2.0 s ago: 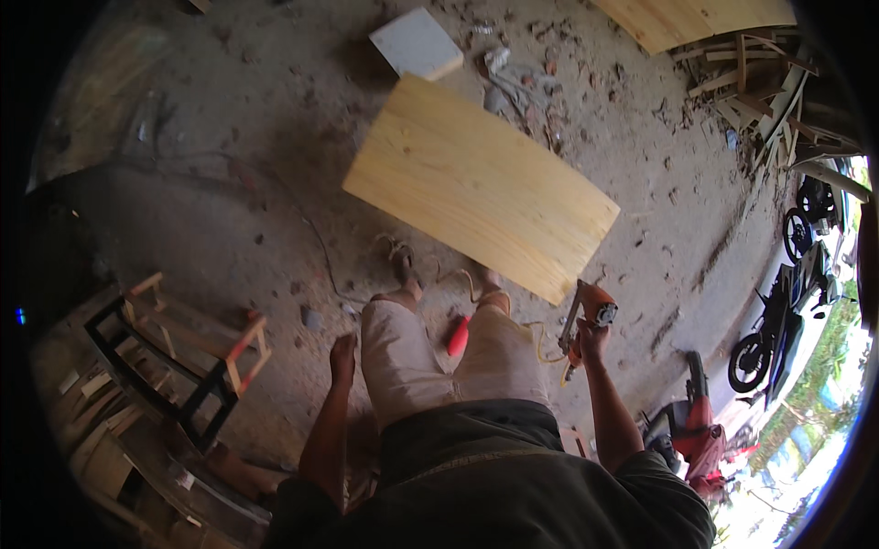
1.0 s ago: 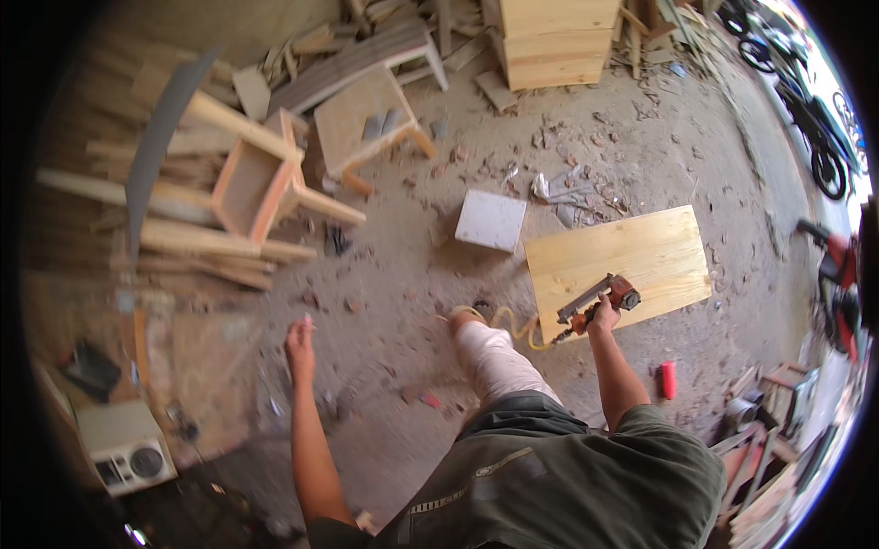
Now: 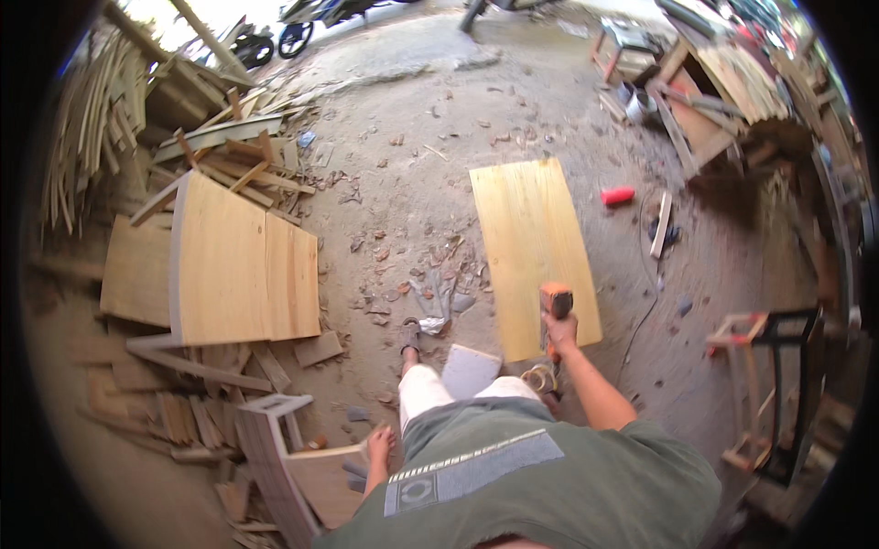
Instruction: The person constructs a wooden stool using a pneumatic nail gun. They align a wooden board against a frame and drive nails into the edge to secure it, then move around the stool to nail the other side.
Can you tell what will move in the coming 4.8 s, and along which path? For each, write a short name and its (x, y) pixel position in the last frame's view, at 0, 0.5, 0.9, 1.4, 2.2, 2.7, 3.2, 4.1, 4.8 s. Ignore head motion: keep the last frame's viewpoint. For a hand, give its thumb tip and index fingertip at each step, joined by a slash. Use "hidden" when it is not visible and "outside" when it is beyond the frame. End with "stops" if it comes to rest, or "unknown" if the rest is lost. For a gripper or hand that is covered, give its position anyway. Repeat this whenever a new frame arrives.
orange pneumatic nail gun: (556, 305) (516, 298) (497, 232) (495, 210) (497, 207) (494, 208) (500, 227) (503, 245) (506, 264)
left hand: (389, 429)/(392, 431) (358, 284)/(364, 287) (467, 207)/(468, 212) (481, 197)/(482, 203) (480, 198)/(482, 203) (481, 198)/(479, 202) (482, 197)/(479, 204) (485, 203)/(480, 212) (491, 226)/(485, 235)
right hand: (543, 315)/(548, 319) (503, 308)/(510, 310) (488, 237)/(495, 242) (486, 214)/(493, 219) (487, 211)/(494, 217) (487, 211)/(494, 214) (491, 231)/(498, 236) (494, 250)/(501, 256) (496, 269)/(503, 275)

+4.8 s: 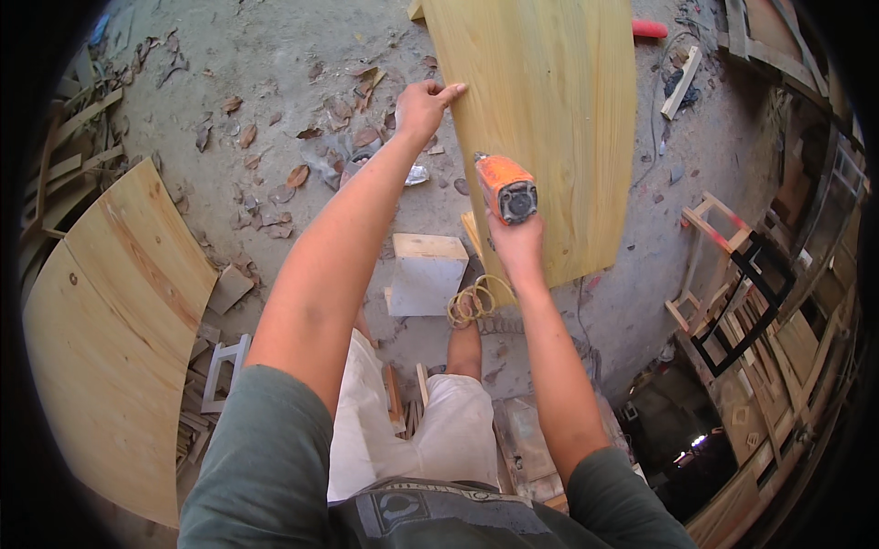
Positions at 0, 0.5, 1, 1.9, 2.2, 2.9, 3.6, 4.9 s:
orange pneumatic nail gun: (505, 191) (512, 249) (508, 255) (503, 289) (498, 288) (510, 310) (499, 320) (525, 385)
left hand: (463, 90)/(445, 102) (477, 149)/(456, 155) (475, 149)/(455, 159) (486, 205)/(470, 208) (483, 207)/(470, 209) (490, 224)/(474, 228) (492, 254)/(464, 255) (463, 314)/(445, 308)
right hand: (489, 208)/(499, 213) (496, 265)/(508, 263) (495, 269)/(504, 268) (503, 305)/(507, 289) (499, 306)/(503, 288) (508, 325)/(513, 309) (497, 330)/(504, 317) (518, 387)/(516, 392)

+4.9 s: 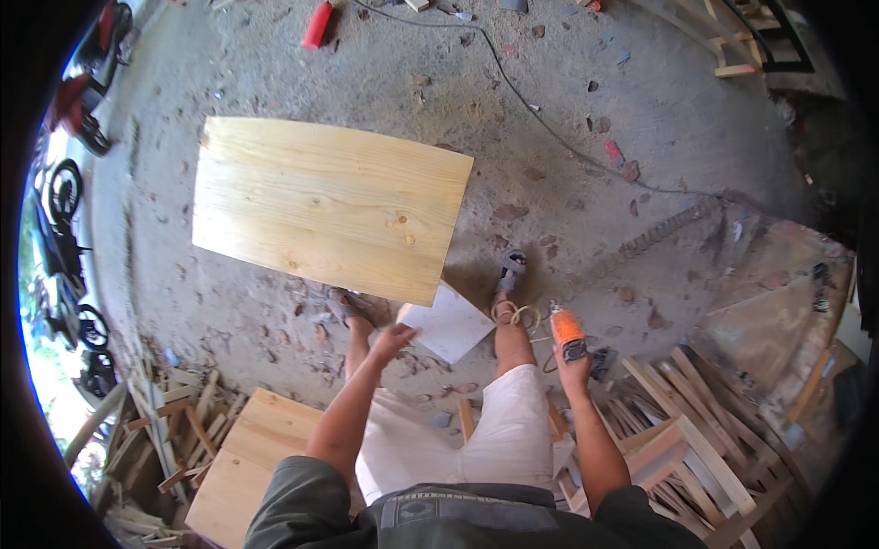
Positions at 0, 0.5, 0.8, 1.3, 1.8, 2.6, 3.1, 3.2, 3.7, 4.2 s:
orange pneumatic nail gun: (567, 336) (622, 347) (664, 321) (675, 162) (750, 62) (728, 223) (758, 292) (757, 305) hidden hidden
left hand: (417, 331)/(414, 335) (369, 421)/(366, 428) (419, 361)/(413, 370) (415, 218)/(409, 239) (346, 31)/(329, 47) outside unknown
right hand: (556, 345)/(565, 350) (612, 336)/(617, 337) (650, 309)/(653, 306) (661, 158)/(665, 162) (745, 53)/(743, 57) (734, 219)/(718, 207) (757, 291)/(746, 294) (760, 301)/(749, 306) (777, 272)/(768, 277) (788, 236)/(782, 240)

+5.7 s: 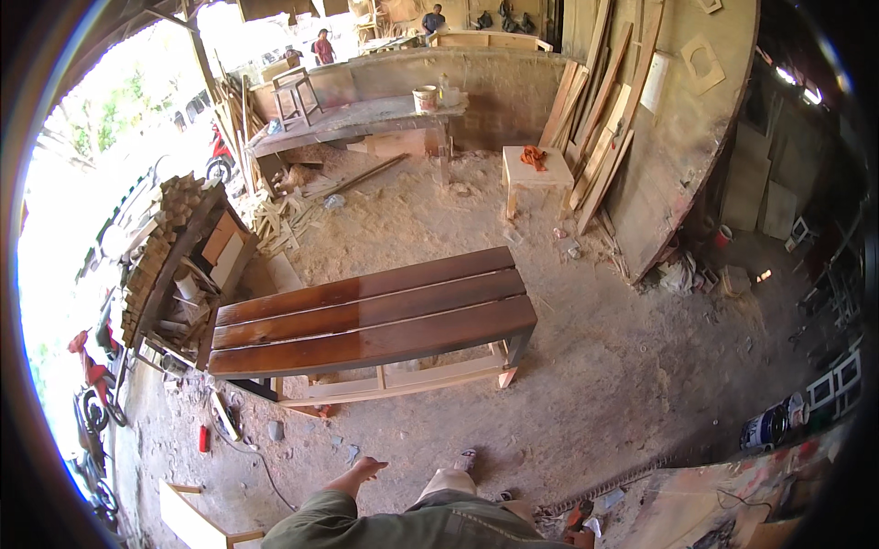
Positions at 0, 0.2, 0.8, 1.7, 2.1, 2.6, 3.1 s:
orange pneumatic nail gun: (578, 517) (569, 523) (591, 490) (587, 515) stops
left hand: (390, 462)/(381, 470) (403, 449)/(395, 454) (483, 485)/(477, 464) (495, 472)/(487, 452) (491, 466)/(489, 446) (502, 449)/(506, 424) (618, 430)/(640, 406)
right hand: (577, 506)/(577, 508) (568, 506)/(568, 508) (575, 510)/(577, 502) (566, 526)/(573, 522) (526, 539)/(529, 536) outside (541, 542)/(544, 540)

